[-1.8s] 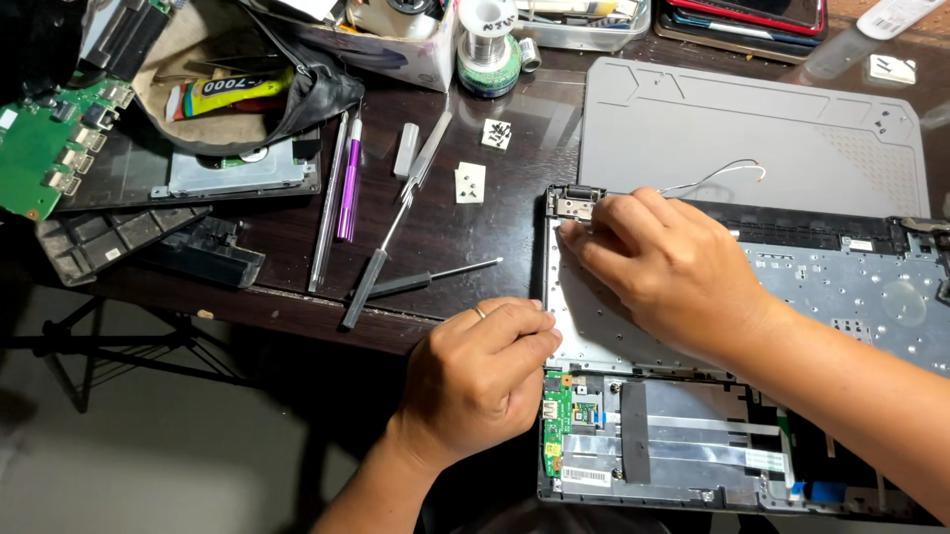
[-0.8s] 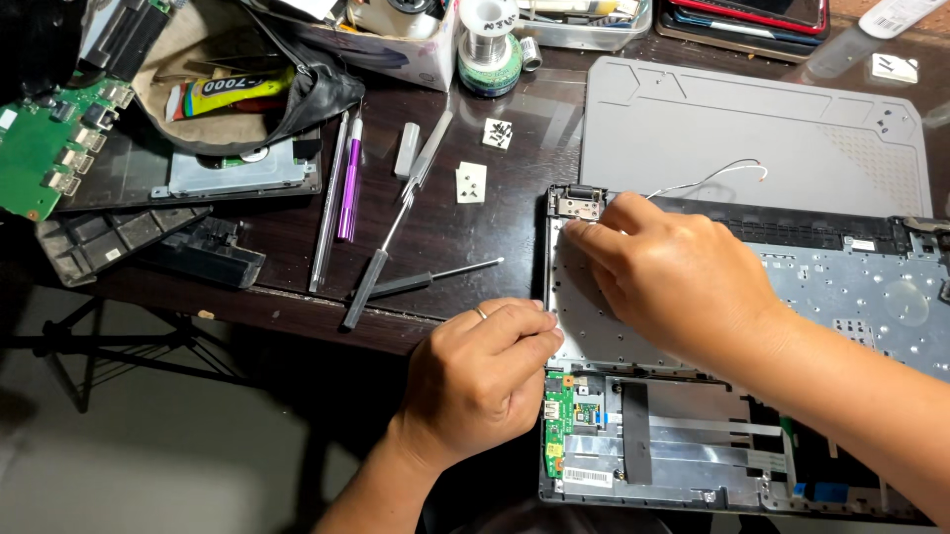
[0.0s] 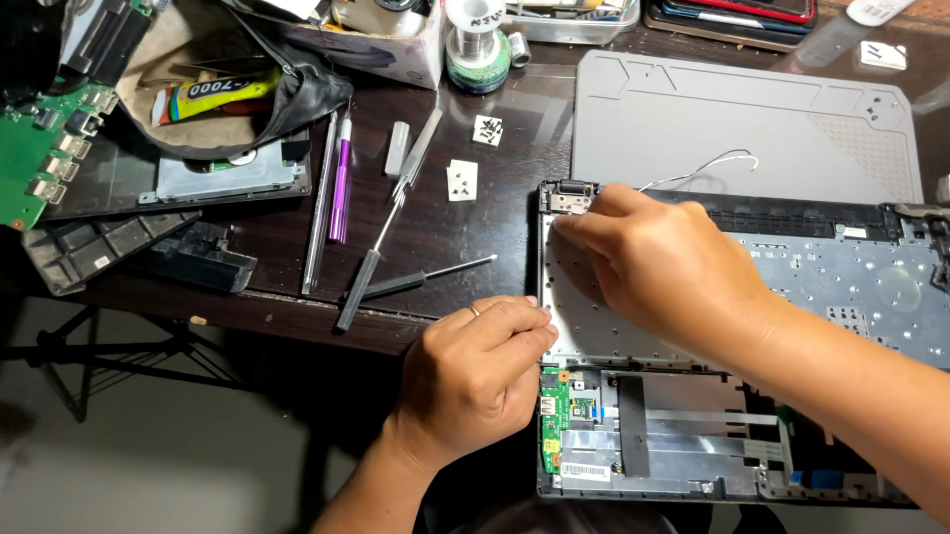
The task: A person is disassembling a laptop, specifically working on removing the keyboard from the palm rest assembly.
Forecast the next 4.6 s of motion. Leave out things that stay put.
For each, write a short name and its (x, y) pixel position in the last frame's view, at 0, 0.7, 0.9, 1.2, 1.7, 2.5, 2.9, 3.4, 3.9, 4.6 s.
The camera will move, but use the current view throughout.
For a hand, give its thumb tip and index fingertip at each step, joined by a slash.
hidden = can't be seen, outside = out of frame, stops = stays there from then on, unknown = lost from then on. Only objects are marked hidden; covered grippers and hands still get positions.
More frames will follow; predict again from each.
small metal blade: hidden (556, 227) (559, 215) hidden hidden hidden hidden (568, 212) (559, 211) (561, 218)
left hand: (516, 332)/(553, 338) (523, 330)/(555, 339) (524, 329)/(554, 338) (527, 329)/(556, 337) (522, 330)/(555, 337) (519, 331)/(550, 343) (520, 332)/(552, 340) (520, 332)/(555, 341) (535, 325)/(559, 336) (531, 326)/(558, 336)
right hand: (609, 250)/(559, 233) (599, 239)/(566, 240) (602, 236)/(564, 226) (597, 246)/(572, 229) (591, 249)/(569, 229) (563, 258)/(577, 246) (584, 261)/(578, 248) (614, 208)/(589, 191) (603, 205)/(570, 209) (587, 209)/(556, 215)

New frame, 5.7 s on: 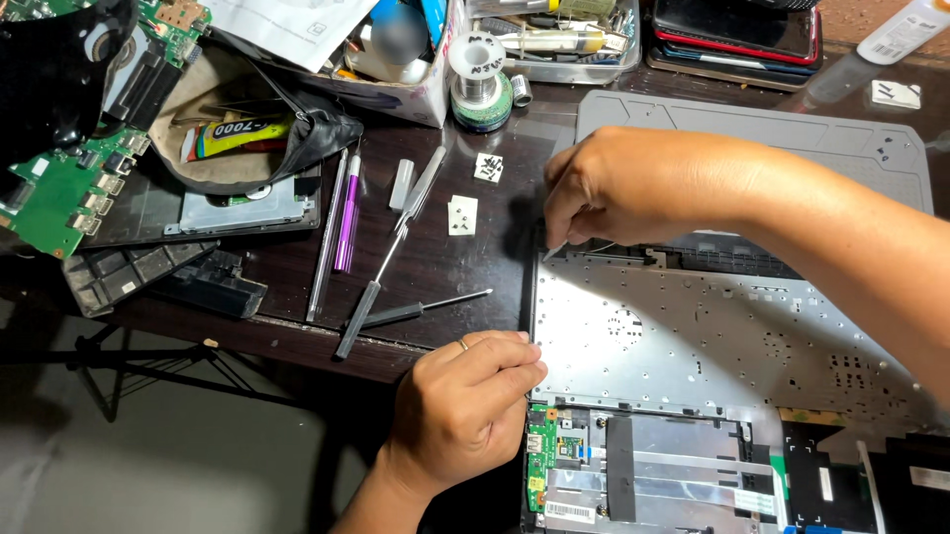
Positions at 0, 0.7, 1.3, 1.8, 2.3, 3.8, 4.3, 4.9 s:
small metal blade: (554, 252) (654, 306) (597, 312) (561, 286) (551, 280) (556, 284) (564, 277) (563, 265)
left hand: (519, 362)/(543, 373) (504, 342)/(532, 310) (589, 317)/(562, 318) (526, 347)/(526, 322) (532, 355)/(532, 325) stops
right hand: (577, 237)/(553, 252) (699, 301)/(657, 295) (644, 314)/(606, 304) (627, 316)/(571, 288) (617, 315)/(566, 285) (607, 299)/(563, 286) (621, 305)/(570, 279) (620, 302)/(574, 275)

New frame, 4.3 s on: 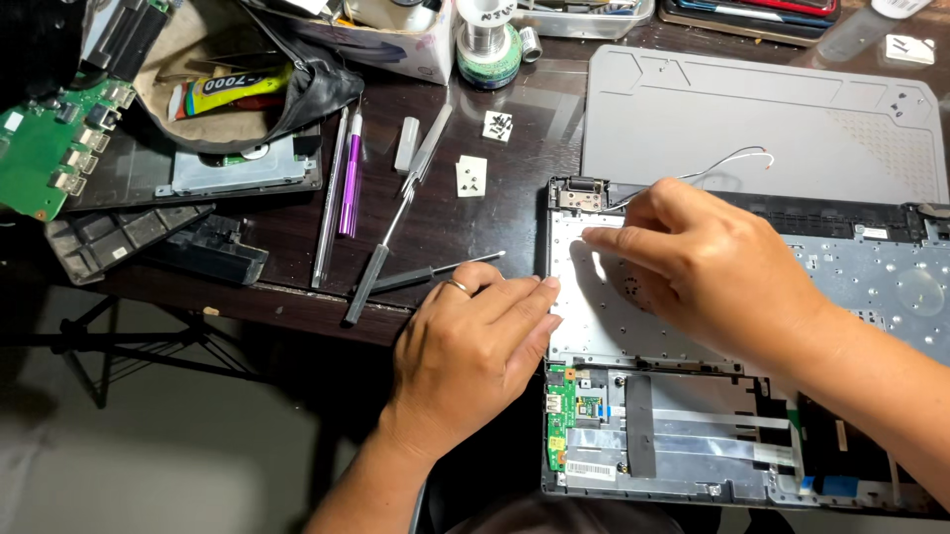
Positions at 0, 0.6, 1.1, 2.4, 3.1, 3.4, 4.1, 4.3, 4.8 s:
small metal blade: (579, 237) (579, 225) (572, 241) (567, 246) (563, 248) (571, 240) stops
right hand: (638, 265)/(587, 239) (637, 261)/(590, 234) (613, 266)/(588, 241) (628, 263)/(610, 280) (576, 307)/(607, 289) (581, 287)/(617, 275) (626, 262)/(592, 246) (619, 263)/(598, 247) (611, 237)/(585, 228)

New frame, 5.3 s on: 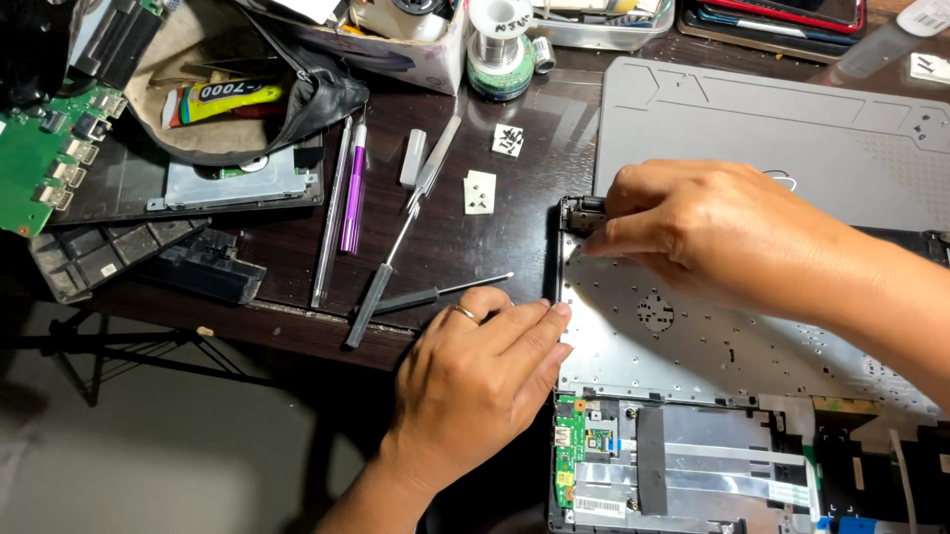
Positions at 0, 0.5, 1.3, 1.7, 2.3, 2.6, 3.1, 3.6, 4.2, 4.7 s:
small metal blade: (576, 254) (574, 256) (604, 244) (580, 292) (561, 282) (559, 279) stops
left hand: (563, 345)/(565, 310) (564, 345)/(567, 311) (565, 349)/(566, 312) (559, 349)/(557, 307) (546, 371)/(551, 318) stops
right hand: (632, 243)/(582, 246) (605, 247)/(573, 254) (645, 274)/(607, 255) (657, 349)/(606, 298) (583, 349)/(576, 298) (577, 338)/(574, 296) (576, 336)/(593, 363) (585, 345)/(580, 291) (606, 328)/(592, 325) (581, 343)/(600, 326)

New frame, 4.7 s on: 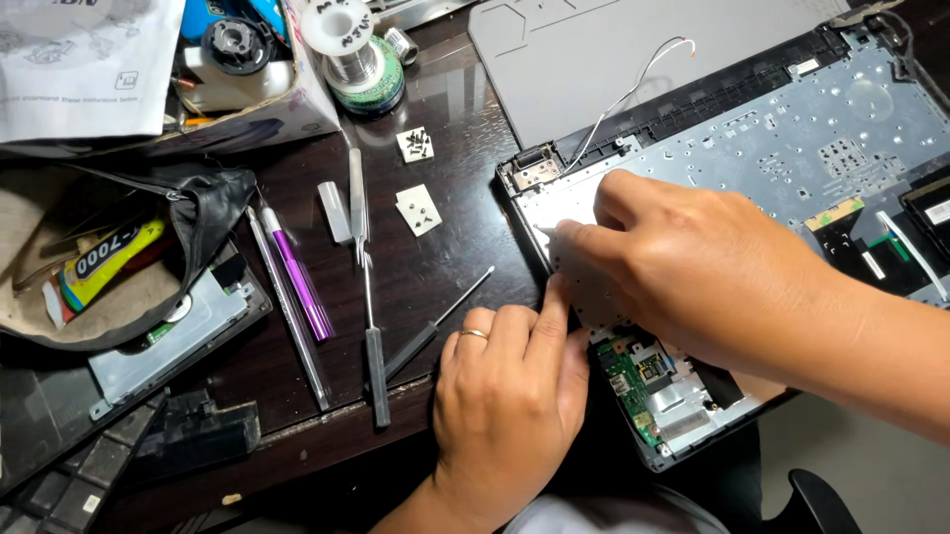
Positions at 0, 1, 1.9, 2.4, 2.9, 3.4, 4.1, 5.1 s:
small metal blade: (546, 230) (546, 230) (546, 227) (547, 225) (581, 192) (559, 204) (548, 209) (538, 202)
right hand: (596, 282)/(604, 257) (625, 273)/(584, 234) (612, 259)/(575, 229) (611, 239)/(567, 230) (641, 209)/(593, 188) (610, 199)/(590, 194) (595, 185)/(579, 196) (541, 158)/(544, 202)

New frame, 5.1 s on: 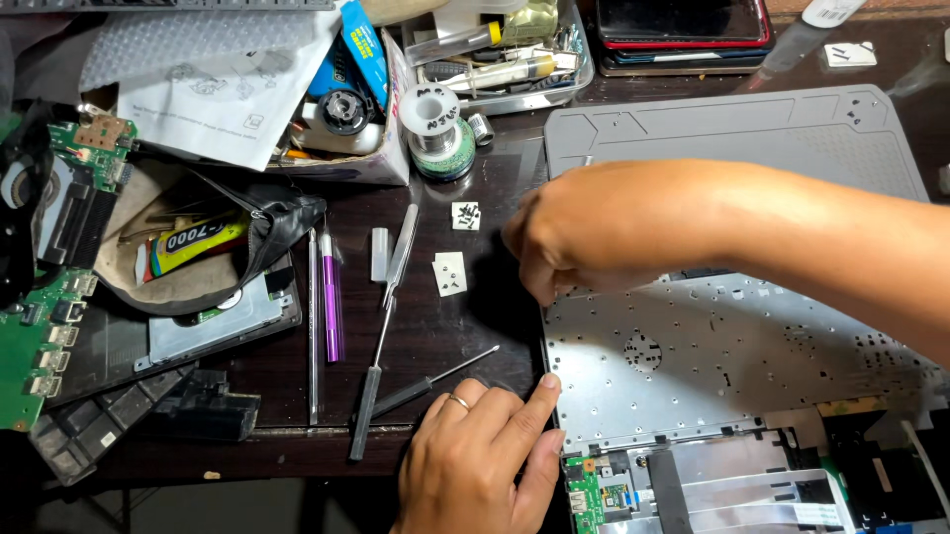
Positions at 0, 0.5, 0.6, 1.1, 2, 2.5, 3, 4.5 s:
small metal blade: (552, 305) (547, 302) (547, 303) (543, 307) (619, 353) (664, 381) (601, 352) (570, 347)
left hand: (557, 431)/(555, 378) (558, 436)/(554, 382) (560, 437)/(555, 382) (557, 437)/(553, 383) (560, 431)/(559, 381) (514, 375)/(547, 340) (518, 381)/(493, 411) (557, 461)/(555, 404)
right hand: (564, 269)/(556, 308) (546, 272)/(546, 309) (546, 278)/(536, 314) (544, 276)/(542, 306) (616, 295)/(631, 308) (761, 408)/(694, 383) (678, 378)/(623, 352) (628, 372)/(581, 357)

